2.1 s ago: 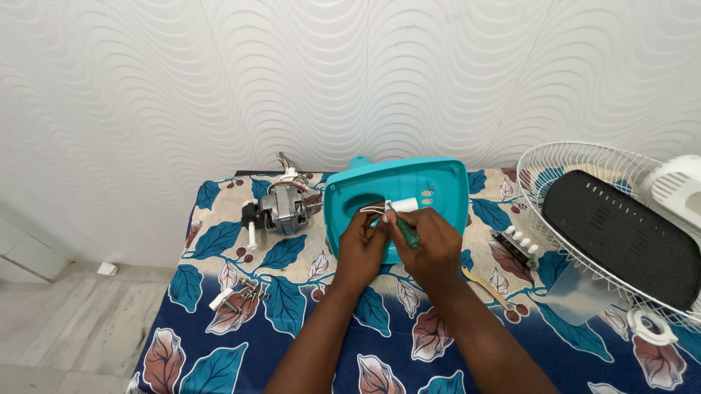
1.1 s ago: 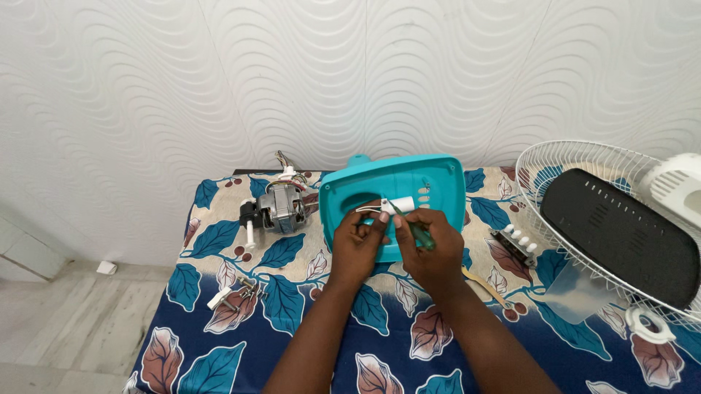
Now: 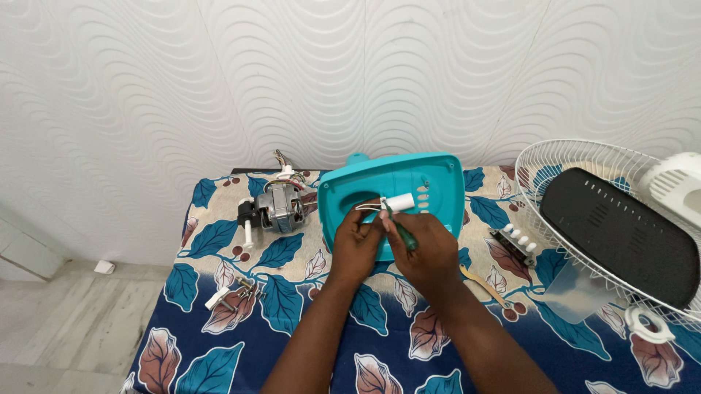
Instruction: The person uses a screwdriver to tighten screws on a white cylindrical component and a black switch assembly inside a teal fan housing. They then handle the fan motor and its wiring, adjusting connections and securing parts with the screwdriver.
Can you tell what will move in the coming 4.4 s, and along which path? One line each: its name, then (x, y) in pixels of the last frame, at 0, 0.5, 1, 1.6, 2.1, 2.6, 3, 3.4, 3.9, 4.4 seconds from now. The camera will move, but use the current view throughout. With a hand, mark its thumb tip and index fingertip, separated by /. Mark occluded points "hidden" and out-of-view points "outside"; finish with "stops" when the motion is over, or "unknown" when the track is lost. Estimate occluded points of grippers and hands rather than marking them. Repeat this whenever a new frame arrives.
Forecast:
right hand: (386, 225)/(397, 218) (385, 225)/(392, 223) (379, 222)/(397, 219) (380, 217)/(407, 236) (391, 216)/(408, 212) (390, 221)/(401, 213) (385, 219)/(400, 218) (383, 219)/(397, 220) (385, 211)/(400, 226) (378, 213)/(408, 229)

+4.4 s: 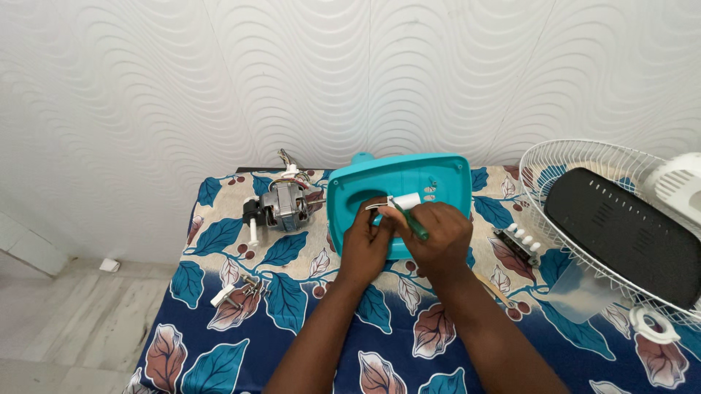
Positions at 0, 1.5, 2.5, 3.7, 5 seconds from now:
green screwdriver: (413, 223) (415, 234) (405, 233) (425, 214) (417, 211)
white cylindrical capacitor: (405, 201) (406, 199) (404, 200) (402, 201) (379, 207)
right hand: (383, 212)/(412, 227) (394, 220)/(411, 222) (380, 229)/(394, 217) (414, 206)/(418, 202) (404, 209)/(400, 219)

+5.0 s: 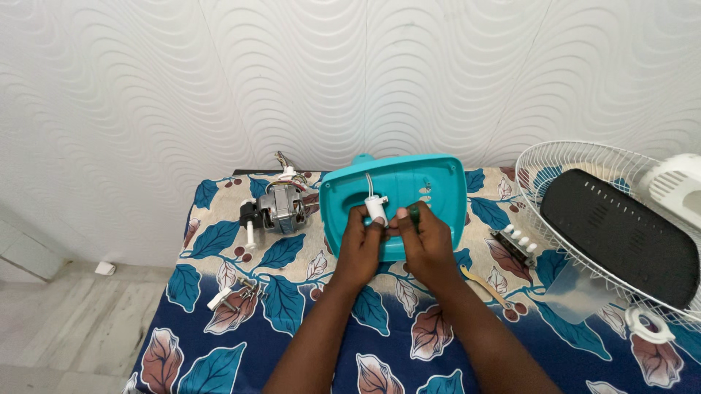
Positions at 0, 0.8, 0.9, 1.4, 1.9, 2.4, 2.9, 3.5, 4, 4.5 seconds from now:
green screwdriver: (413, 213) (417, 226) (416, 227) (407, 227) (391, 237) (397, 228) (418, 223) stops
left hand: (381, 217)/(380, 208) (377, 213)/(379, 205) (377, 211)/(381, 205) (378, 212)/(382, 207) (383, 227)/(378, 206) (386, 224)/(378, 207) (386, 216)/(372, 201) (383, 217)/(359, 197) (388, 219)/(361, 188) (385, 218)/(368, 192)
right hand: (400, 212)/(396, 221) (398, 218)/(410, 220) (400, 219)/(411, 219) (395, 225)/(403, 219) (375, 233)/(383, 219) (377, 223)/(394, 210) (403, 218)/(410, 213) stops

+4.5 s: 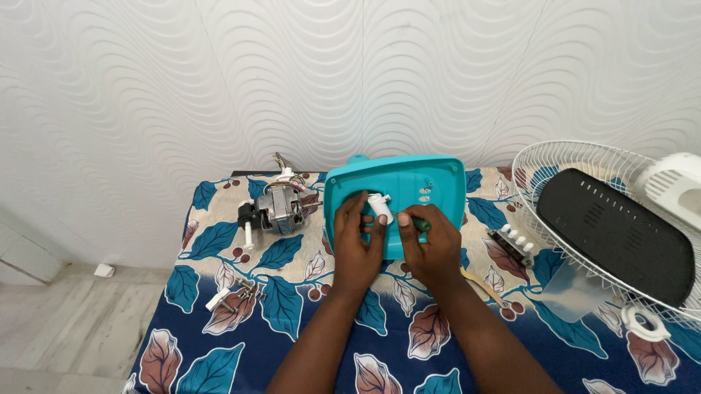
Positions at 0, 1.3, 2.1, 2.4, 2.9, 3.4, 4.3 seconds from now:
green screwdriver: (419, 224) (436, 209) (410, 238) (406, 250) (386, 253) stops
left hand: (384, 218)/(367, 192) (383, 222)/(352, 192) stops
right hand: (400, 216)/(405, 215) (419, 202)/(426, 222) (394, 226)/(402, 216) (401, 225)/(409, 221) (440, 197)/(447, 222) (473, 206)/(480, 201) (477, 230)/(467, 206)

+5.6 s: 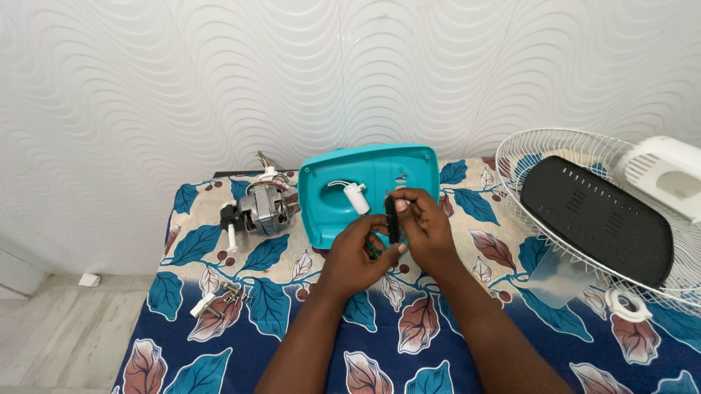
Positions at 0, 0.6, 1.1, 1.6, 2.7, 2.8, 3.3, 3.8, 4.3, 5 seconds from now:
black switch assembly with white buttons: (392, 220) (397, 212) (406, 198) (404, 197) stops
left hand: (403, 250)/(388, 222) (399, 244)/(382, 214) (399, 248)/(391, 234) (397, 250)/(391, 238) (384, 245)/(396, 222) (383, 245)/(397, 221) (382, 245)/(397, 221) (378, 247)/(398, 223) (376, 247)/(395, 214) (379, 244)/(391, 212)
right hand: (398, 205)/(392, 195) (399, 210)/(402, 190) (411, 197)/(419, 179) (406, 197)/(413, 184) (427, 193)/(435, 197) (432, 189)/(455, 182) (402, 205)/(422, 174) stops

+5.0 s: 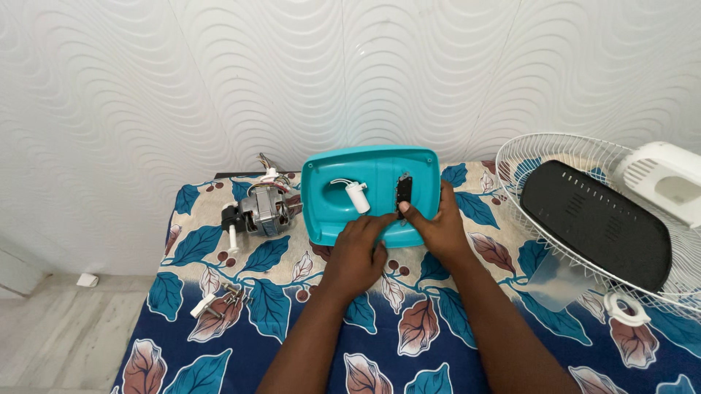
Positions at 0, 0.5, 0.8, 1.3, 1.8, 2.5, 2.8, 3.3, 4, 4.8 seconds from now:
left hand: (381, 246)/(393, 214) (377, 240)/(386, 224) (373, 239)/(379, 224) (308, 278)/(310, 265) (262, 291)/(248, 284) (266, 290)/(258, 277) (262, 288)/(261, 274) (253, 290)/(254, 271) (275, 283)/(270, 286) (396, 197)/(393, 194)

